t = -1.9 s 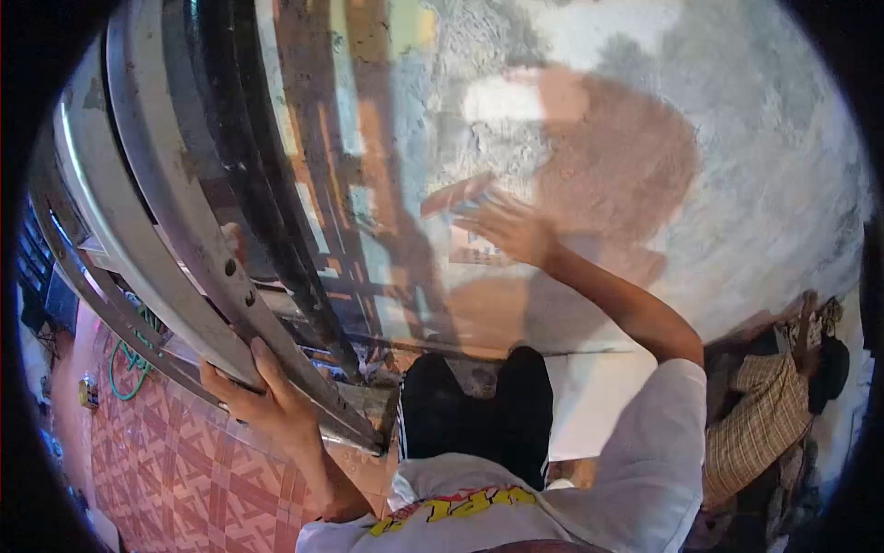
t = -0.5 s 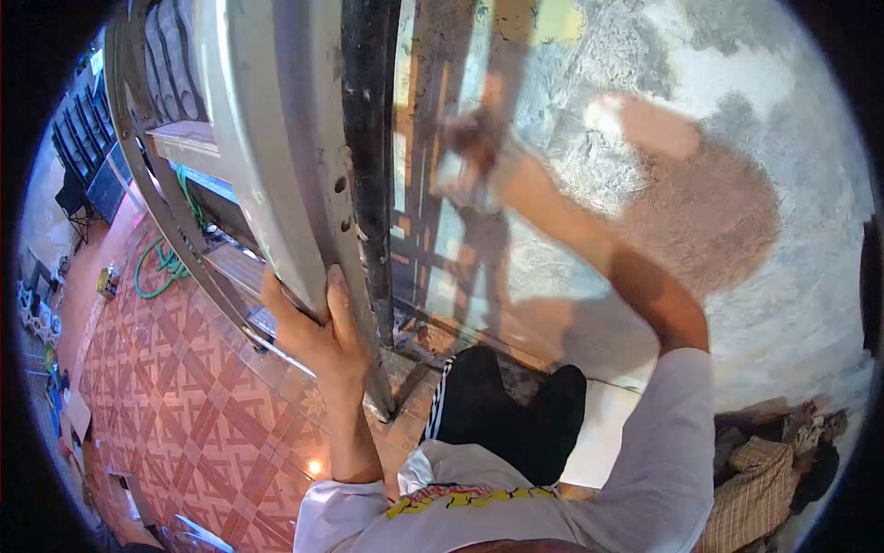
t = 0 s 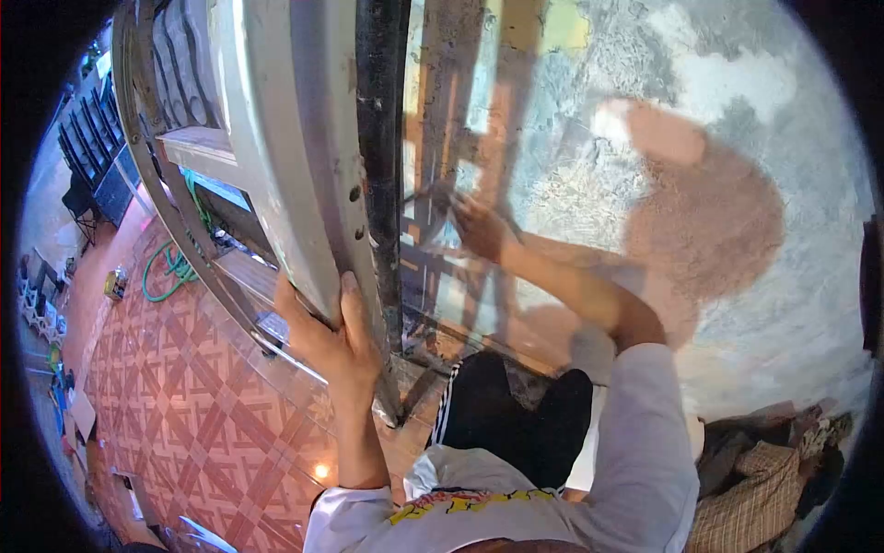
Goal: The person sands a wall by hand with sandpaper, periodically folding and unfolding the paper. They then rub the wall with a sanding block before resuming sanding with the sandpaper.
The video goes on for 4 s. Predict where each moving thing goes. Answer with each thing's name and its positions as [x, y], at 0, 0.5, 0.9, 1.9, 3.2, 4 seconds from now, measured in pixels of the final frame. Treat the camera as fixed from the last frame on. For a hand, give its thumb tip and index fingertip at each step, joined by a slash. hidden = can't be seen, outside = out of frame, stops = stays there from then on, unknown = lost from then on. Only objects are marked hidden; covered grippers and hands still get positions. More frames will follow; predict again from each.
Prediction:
reddish-brown sandpaper sheet with printed backing: [437, 218] [429, 130] [446, 109] [475, 97] [526, 253] [556, 311]
right hand: [461, 233]/[451, 213] [456, 159]/[439, 138] [490, 132]/[475, 117] [516, 124]/[509, 107] [534, 269]/[533, 239] [573, 324]/[568, 305]

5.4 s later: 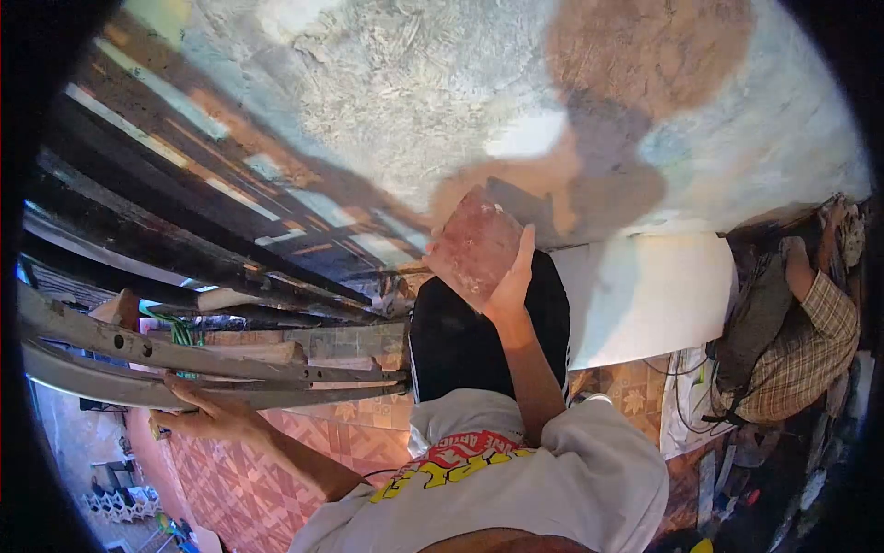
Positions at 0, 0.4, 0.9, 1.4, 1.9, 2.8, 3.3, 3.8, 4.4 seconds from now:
reddish-brown sandpaper sheet with printed backing: [474, 249] [479, 242] [473, 254] [445, 245] [678, 54] outside outside outside [154, 9]
right hand: [541, 226]/[468, 206] [545, 228]/[472, 204] [503, 242]/[465, 226] [476, 252]/[443, 228] [610, 46]/[640, 48] unknown

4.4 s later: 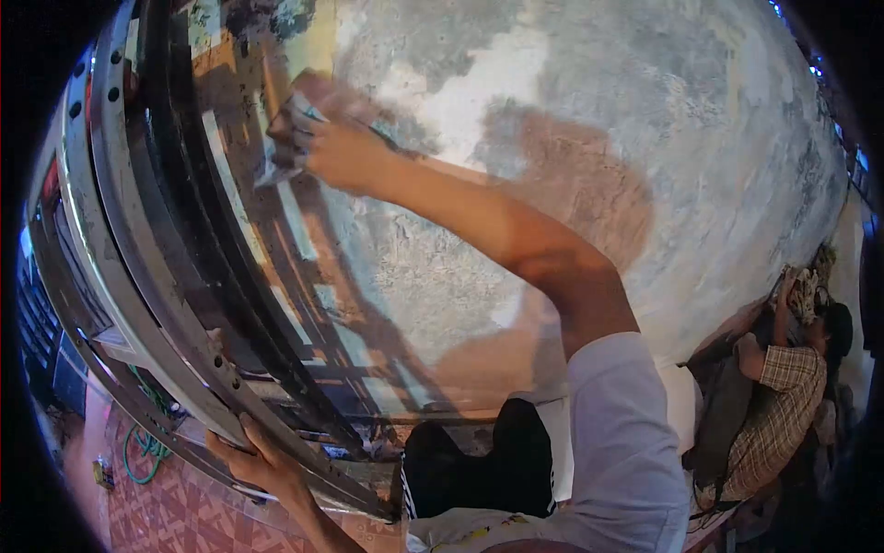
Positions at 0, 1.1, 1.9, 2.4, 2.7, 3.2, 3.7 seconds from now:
reddish-brown sandpaper sheet with printed backing: [311, 127] outside outside outside outside [438, 104] [473, 177]
right hand: [315, 138]/[293, 127] outside [516, 19]/outside outside [542, 12]/outside [454, 130]/[405, 116] [492, 204]/[469, 167]

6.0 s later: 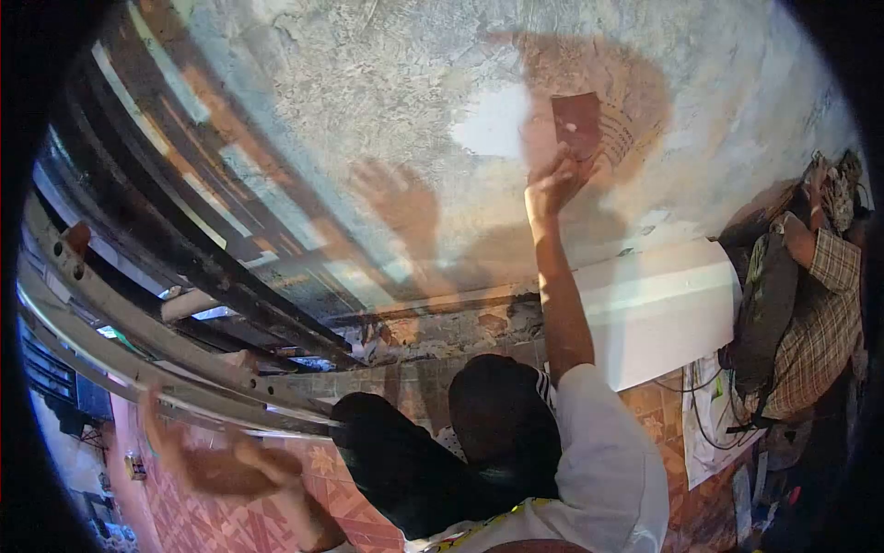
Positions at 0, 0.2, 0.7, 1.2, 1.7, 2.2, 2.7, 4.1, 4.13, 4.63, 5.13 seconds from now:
reddish-brown sandpaper sheet with printed backing: [586, 131] [466, 128] [391, 136] [365, 207] [372, 196] [382, 216] [446, 176] [651, 132] [651, 131] [481, 112] [644, 93]
left hand: [221, 426]/[165, 399] [346, 345]/[340, 320] [347, 207]/[328, 202] [403, 259]/[336, 214] [378, 263]/[345, 228] [384, 268]/[382, 245] [418, 260]/[410, 221] [379, 227]/[389, 221] [381, 225]/[390, 219] [379, 200]/[384, 193] [392, 213]/[393, 207]
right hand: [543, 148]/[562, 125] [464, 159]/[467, 118] [386, 182]/[391, 173] [375, 204]/[378, 236] [366, 213]/[378, 190] [354, 218]/[388, 175] [393, 188]/[469, 130] [636, 117]/[654, 123] [634, 115]/[653, 121] [463, 135]/[445, 105] [602, 65]/[636, 51]

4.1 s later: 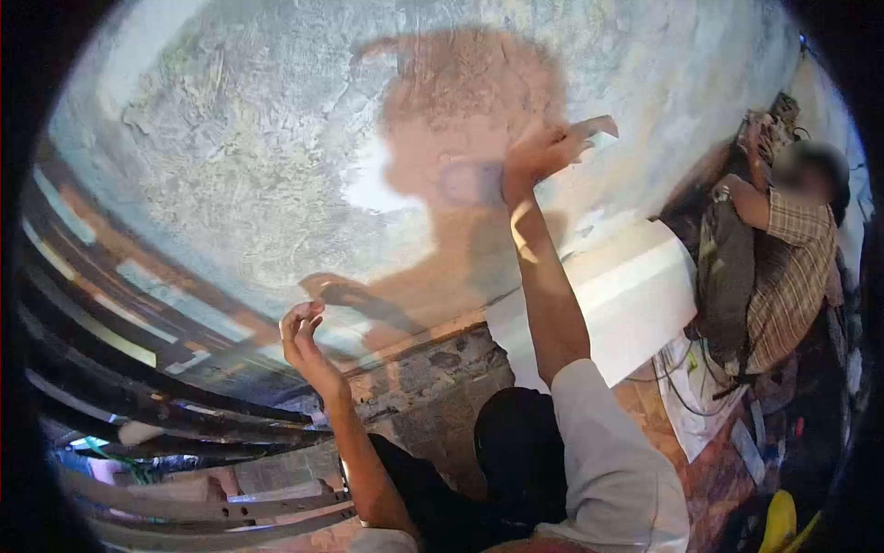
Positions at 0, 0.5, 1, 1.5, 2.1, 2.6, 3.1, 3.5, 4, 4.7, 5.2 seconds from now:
reddish-brown sandpaper sheet with printed backing: [580, 135] [378, 163] [569, 97] [560, 112] [347, 162] [557, 81] [548, 84] [402, 74] [609, 136] [485, 68] [567, 93]
left hand: [296, 319]/[305, 307] [283, 300]/[288, 289] [303, 306]/[303, 298] [299, 309]/[304, 302] [306, 308]/[312, 302] [317, 304]/[320, 299] [327, 306]/[330, 298] [332, 302]/[336, 297] [323, 308]/[325, 301] [323, 315]/[328, 310] [321, 315]/[327, 310]
right hand: [559, 122]/[580, 123] [362, 195]/[333, 165] [515, 72]/[555, 48] [522, 107]/[525, 78] [346, 196]/[302, 190] [507, 53]/[514, 37] [463, 54]/[469, 13] [377, 112]/[350, 67] [596, 112]/[586, 113] [427, 80]/[414, 40] [523, 78]/[531, 66]

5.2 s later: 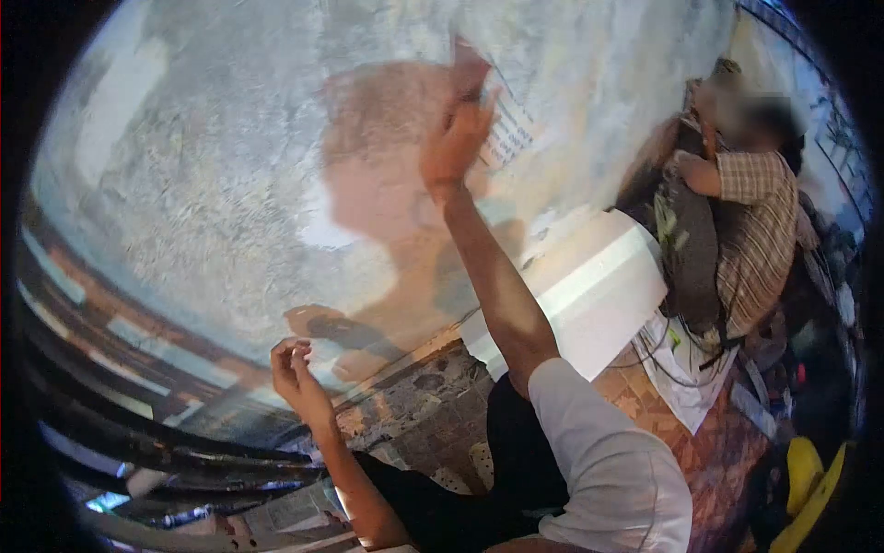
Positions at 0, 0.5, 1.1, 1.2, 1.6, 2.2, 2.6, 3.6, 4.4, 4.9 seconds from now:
reddish-brown sandpaper sheet with printed backing: [486, 108] [316, 142] [529, 174] [516, 132] [375, 151] [467, 174] [468, 178] [289, 324] [326, 368] [405, 313]
left hand: [295, 349]/[300, 344] [304, 349]/[310, 344] [316, 342]/[317, 336] [311, 343]/[313, 337] [306, 344]/[309, 338] [473, 425]/[471, 407] [478, 520]/[480, 504] [387, 518]/[371, 504] [411, 485]/[395, 468] [398, 484]/[380, 470]
right hand: [443, 103]/[450, 90] [322, 181]/[304, 155] [512, 156]/[522, 158] [478, 125]/[486, 121] [361, 201]/[348, 172] [440, 191]/[457, 174] [444, 195]/[457, 179] [312, 348]/[279, 353] [353, 367]/[327, 370] [426, 314]/[402, 316]

